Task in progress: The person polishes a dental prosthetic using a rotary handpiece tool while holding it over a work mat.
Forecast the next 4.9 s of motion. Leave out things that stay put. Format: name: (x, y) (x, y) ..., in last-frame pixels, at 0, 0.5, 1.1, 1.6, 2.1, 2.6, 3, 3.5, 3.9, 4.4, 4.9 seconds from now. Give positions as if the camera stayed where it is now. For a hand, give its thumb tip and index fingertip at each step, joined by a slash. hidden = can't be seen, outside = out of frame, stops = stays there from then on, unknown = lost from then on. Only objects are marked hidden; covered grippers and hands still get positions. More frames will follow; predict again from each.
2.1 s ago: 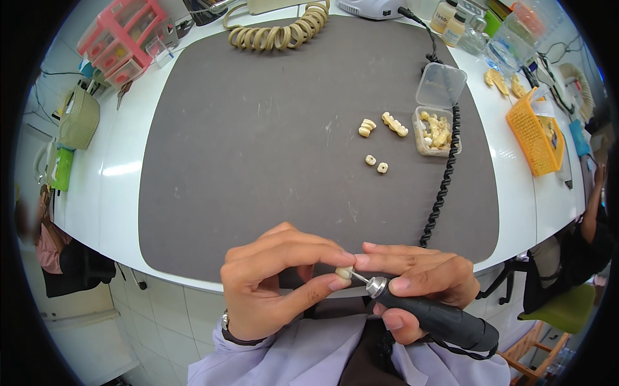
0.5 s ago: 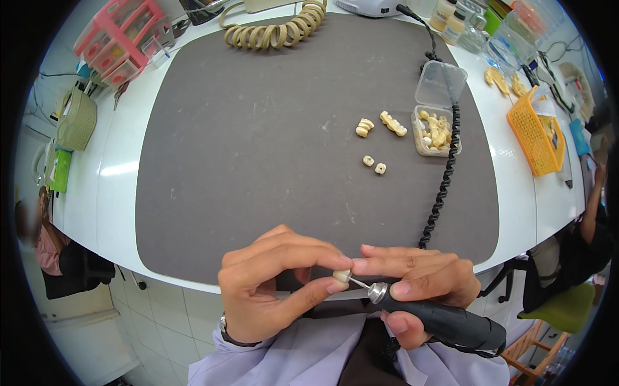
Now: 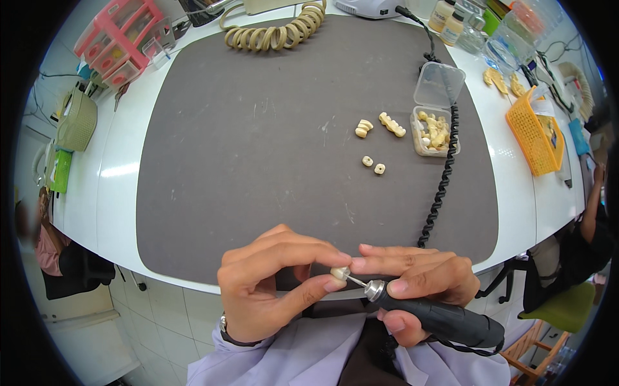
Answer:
black rotary handpiece: (435, 317) (431, 322) (424, 326) (422, 325) (422, 325) (418, 328) (413, 328) (414, 329) (411, 328) stops
left hand: (340, 280)/(337, 257) (342, 283)/(332, 259) (341, 284)/(322, 269) (346, 286)/(318, 276) (347, 288)/(326, 280) (348, 285)/(322, 276) (346, 283)/(323, 275) (345, 282)/(322, 275) (345, 277)/(324, 270) (339, 279)/(320, 270) (346, 279)/(326, 269)
right hand: (377, 317)/(393, 285) (377, 324)/(399, 286) (365, 325)/(387, 294) (363, 322)/(384, 298) (361, 321)/(380, 296) (359, 322)/(382, 295) (355, 323)/(375, 298) (354, 316)/(374, 294) (351, 319)/(376, 293) (350, 313)/(369, 296) (349, 315)/(367, 297)

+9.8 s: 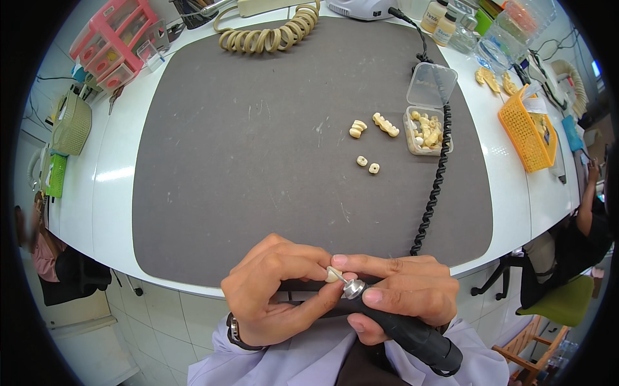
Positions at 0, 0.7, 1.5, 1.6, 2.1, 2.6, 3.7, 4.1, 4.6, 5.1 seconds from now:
right hand: (343, 313)/(363, 290) (342, 313)/(363, 291) (343, 311)/(361, 287) (344, 312)/(361, 289) (343, 311)/(361, 288) (344, 310)/(362, 286) (344, 309)/(365, 286) (346, 311)/(368, 294) (350, 315)/(374, 295) (356, 315)/(382, 290)

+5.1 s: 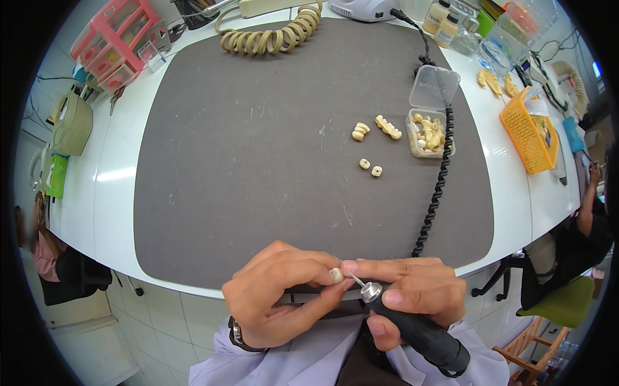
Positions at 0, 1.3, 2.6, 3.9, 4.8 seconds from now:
black rotary handpiece: (418, 330) (432, 329) (414, 334) stops
left hand: (347, 277)/(334, 270) (333, 271)/(324, 259) (337, 274)/(330, 260) stops
right hand: (358, 317)/(385, 293) (381, 322)/(418, 289) (358, 319)/(378, 297) (354, 314)/(373, 299) (355, 314)/(374, 298)

